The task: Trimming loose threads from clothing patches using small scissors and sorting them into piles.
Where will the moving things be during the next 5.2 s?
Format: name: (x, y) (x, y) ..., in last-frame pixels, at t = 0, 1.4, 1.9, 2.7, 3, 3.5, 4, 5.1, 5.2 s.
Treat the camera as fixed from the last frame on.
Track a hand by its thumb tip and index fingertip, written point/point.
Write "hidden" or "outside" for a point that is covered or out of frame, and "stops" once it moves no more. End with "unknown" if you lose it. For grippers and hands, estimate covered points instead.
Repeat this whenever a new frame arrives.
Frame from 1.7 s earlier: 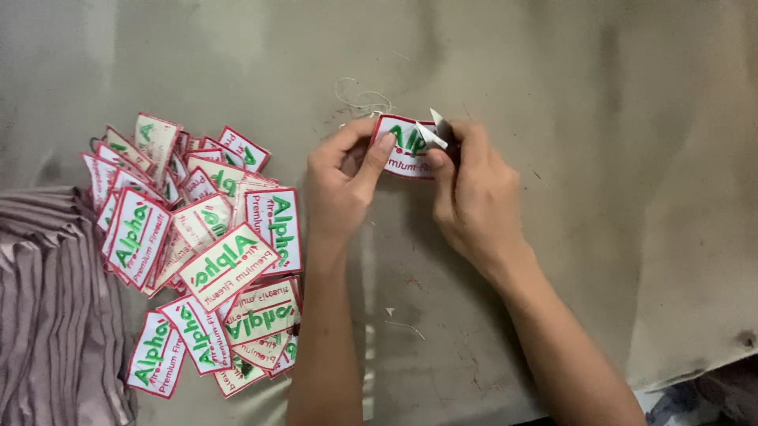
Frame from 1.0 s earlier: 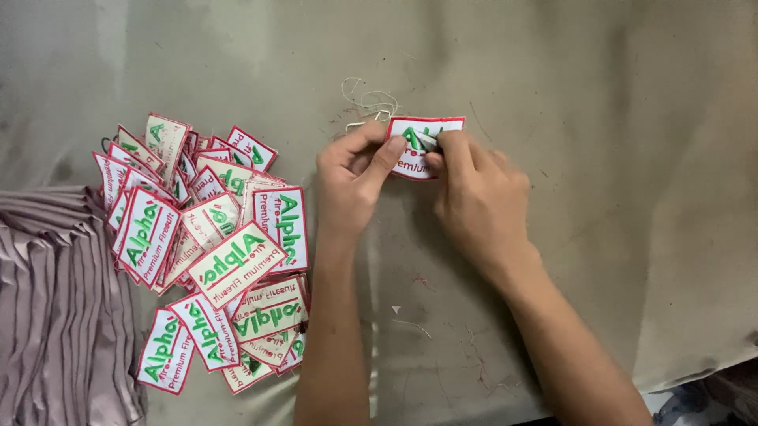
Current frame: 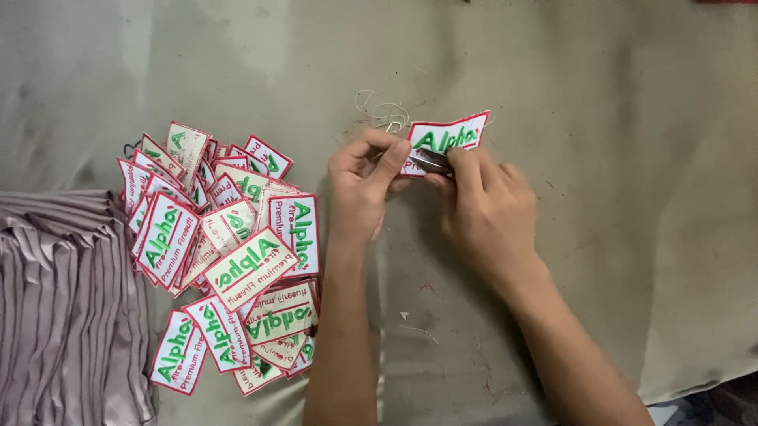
white Alpha patch with red border: (444, 143) (439, 139) (455, 141) (450, 141) (441, 144) (440, 149) (433, 155) (445, 169) (454, 161)
small metal thread snips: (434, 162) (436, 167) (444, 163) (435, 162) (435, 164) (433, 165) (432, 173) (494, 167) (506, 159)
left hand: (402, 142)/(409, 152) (402, 140)/(411, 147) (414, 146)/(420, 154) (407, 147)/(410, 165) (405, 145)/(411, 166) (396, 147)/(408, 158) (394, 146)/(404, 157) (422, 158)/(427, 175) (421, 159)/(427, 174)
right hand: (435, 170)/(449, 164) (437, 176)/(449, 174) (440, 173)/(457, 163) (439, 177)/(448, 164) (433, 176)/(442, 162) (430, 176)/(440, 167) (428, 181)/(436, 174) (449, 164)/(457, 158) (463, 153)/(465, 159)

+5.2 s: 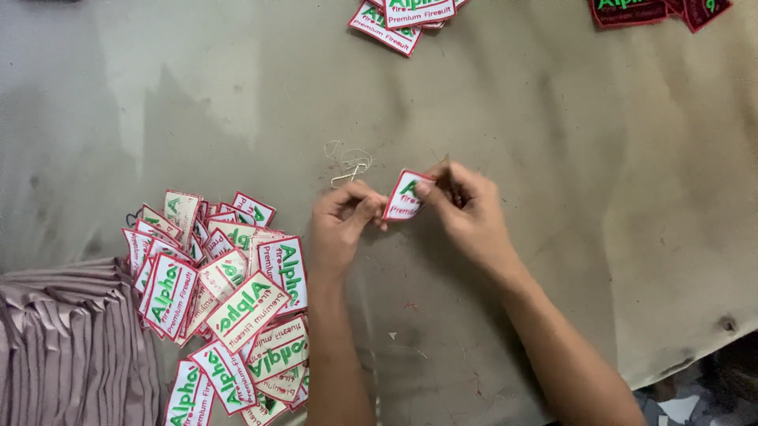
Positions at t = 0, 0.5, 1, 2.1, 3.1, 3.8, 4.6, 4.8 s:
white Alpha patch with red border: (410, 194) (407, 190) (415, 181) (406, 184) (402, 188) (404, 179) (405, 177) (412, 174)
small metal thread snips: (452, 187) (453, 189) (463, 186) (407, 190) (406, 194) (403, 197) (399, 193) (407, 193)
left hand: (379, 197)/(387, 208) (379, 193)/(383, 177) (372, 193)/(376, 195) (386, 193)/(384, 181) (385, 193)/(387, 187) (386, 191)/(386, 187) (392, 193)/(392, 193) (386, 190)/(386, 187)
right hand: (415, 187)/(418, 191) (417, 183)/(423, 191) (431, 174)/(430, 185) (401, 201)/(411, 183) stops

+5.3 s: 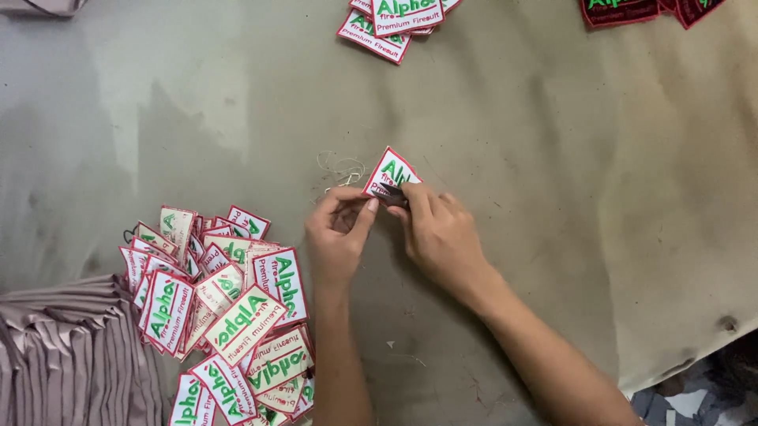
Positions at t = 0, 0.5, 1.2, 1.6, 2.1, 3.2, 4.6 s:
white Alpha patch with red border: (394, 180) (398, 182) (395, 184) (390, 185) (393, 183) (391, 197) (390, 191)
small metal thread snips: (396, 196) (406, 194) (387, 204) (387, 207) (388, 208) (428, 187) (397, 201)
right hand: (394, 207)/(402, 195) (400, 208)/(410, 194) (389, 212)/(394, 203) (389, 215)/(394, 205) (388, 216)/(395, 203) (408, 195)/(427, 173) (396, 210)/(403, 198)

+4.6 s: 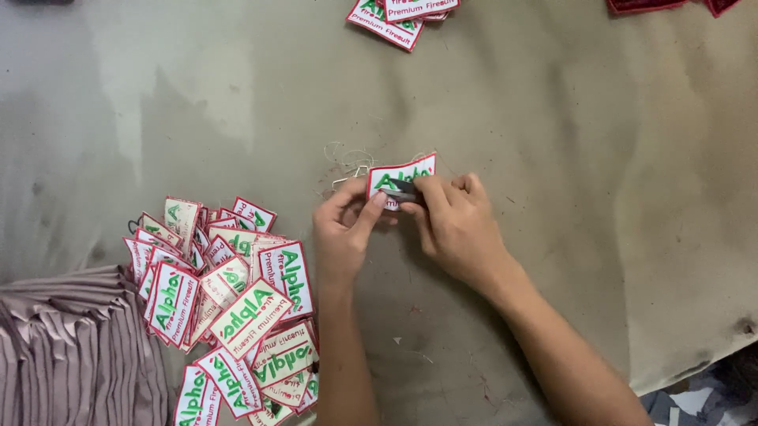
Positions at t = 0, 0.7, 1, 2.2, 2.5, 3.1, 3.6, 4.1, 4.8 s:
white Alpha patch with red border: (400, 181) (403, 190) (387, 170) (377, 178) (375, 175) (385, 169) (390, 165) (376, 165) (380, 167)
small metal thread snips: (406, 192) (404, 192) (414, 186) (431, 173) (411, 192) (392, 201) (397, 195) (413, 187) (414, 184)
left hand: (383, 192)/(387, 185) (379, 194)/(385, 191) (365, 190)/(366, 177) (369, 201)/(365, 197) (367, 196)/(363, 199) (376, 198)/(366, 208) (379, 191)/(367, 199) (363, 193)/(348, 187) (381, 195)/(356, 176)
right hand: (405, 201)/(413, 189) (418, 196)/(418, 196) (417, 191)/(421, 188) (431, 184)/(434, 176) (408, 203)/(416, 193) (396, 212)/(402, 207) (402, 207)/(411, 201) (413, 197)/(423, 188) (418, 193)/(421, 189)

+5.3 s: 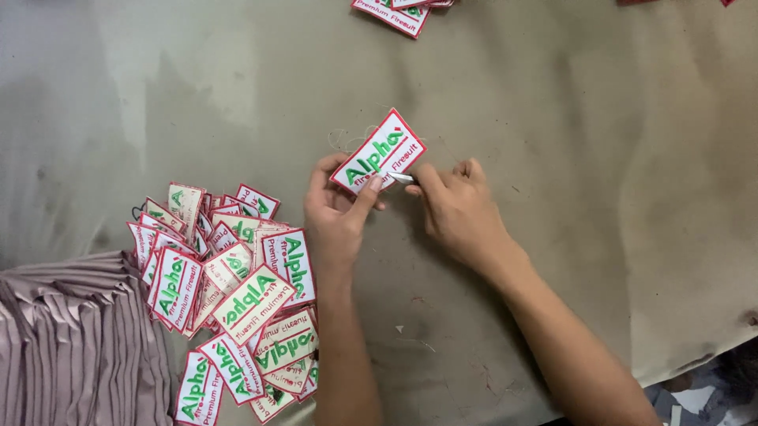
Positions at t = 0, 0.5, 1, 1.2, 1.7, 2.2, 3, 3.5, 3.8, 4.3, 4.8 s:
white Alpha patch with red border: (379, 155) (386, 162) (400, 189) (399, 187) (398, 168) (400, 151) (413, 138) (404, 144) (379, 143) (369, 136) (370, 134)
small metal thread snips: (404, 179) (478, 172) (502, 155) (568, 132) (479, 160) (477, 165) (491, 158) (478, 161) (457, 175) (408, 182) (406, 176)
left hand: (378, 180)/(355, 160) (381, 185)/(362, 162) (386, 190)/(379, 176) (385, 189)/(378, 173) (393, 184)/(369, 155) (409, 184)/(411, 188) (427, 187)/(412, 177) (413, 183)/(416, 185) (386, 179)/(389, 177) stops
right hand: (411, 186)/(418, 185) (446, 161)/(452, 143) (462, 142)/(461, 146) (532, 112)/(516, 110) (427, 174)/(428, 164) (429, 166)/(432, 164) (437, 158)/(441, 158) (427, 165)/(432, 161) (419, 179)/(438, 157) (414, 192)/(421, 179) (417, 189)/(420, 189)

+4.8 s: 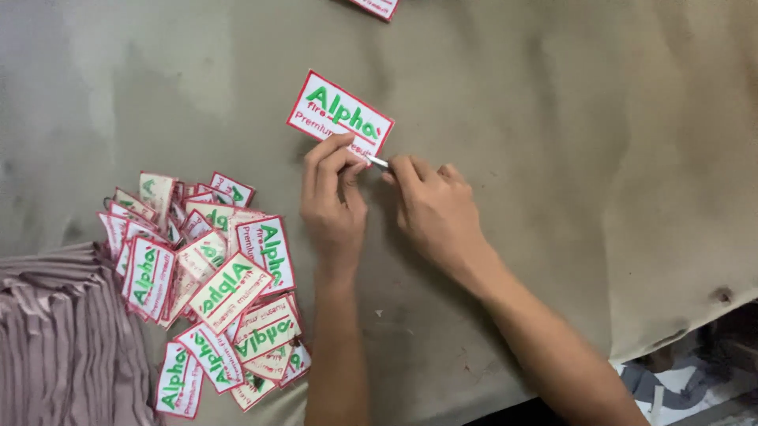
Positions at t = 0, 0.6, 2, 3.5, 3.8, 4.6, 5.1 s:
white Alpha patch with red border: (340, 118) (363, 123) (340, 120) (366, 133) (373, 133) (354, 137) (356, 142)
small metal thread snips: (380, 162) (449, 141) (405, 162) (445, 152) (459, 145) (417, 154) (398, 156)
left hand: (355, 159)/(359, 159) (392, 173)/(390, 175) (369, 164)/(372, 154) (379, 171)/(387, 166) (382, 171)/(390, 169) (358, 158)/(367, 158) (363, 161)/(369, 158)
right hand: (391, 175)/(395, 175) (404, 148)/(408, 136) (406, 171)/(420, 171) (398, 162)/(405, 163) (415, 158)/(407, 140) (404, 172)/(423, 143) (398, 169)/(405, 151)

